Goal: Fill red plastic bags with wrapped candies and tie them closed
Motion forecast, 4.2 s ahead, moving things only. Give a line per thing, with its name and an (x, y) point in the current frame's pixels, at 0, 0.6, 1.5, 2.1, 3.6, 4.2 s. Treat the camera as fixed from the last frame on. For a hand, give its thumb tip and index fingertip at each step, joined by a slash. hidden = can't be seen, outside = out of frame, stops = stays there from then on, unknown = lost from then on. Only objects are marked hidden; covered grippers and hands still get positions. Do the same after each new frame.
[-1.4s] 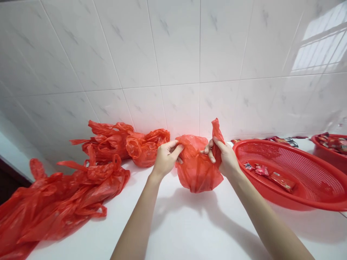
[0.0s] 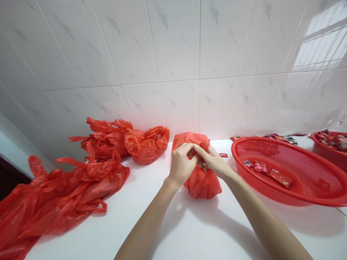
left hand: (196, 151)/(199, 151) (199, 156)/(196, 154) (197, 160)/(203, 160) (203, 156)/(198, 157) (198, 153)/(194, 149) (200, 155)/(197, 150)
right hand: (194, 143)/(196, 159) (197, 140)/(199, 155) (199, 138)/(202, 157) (199, 138)/(204, 152) (197, 141)/(199, 157) (198, 141)/(196, 154)

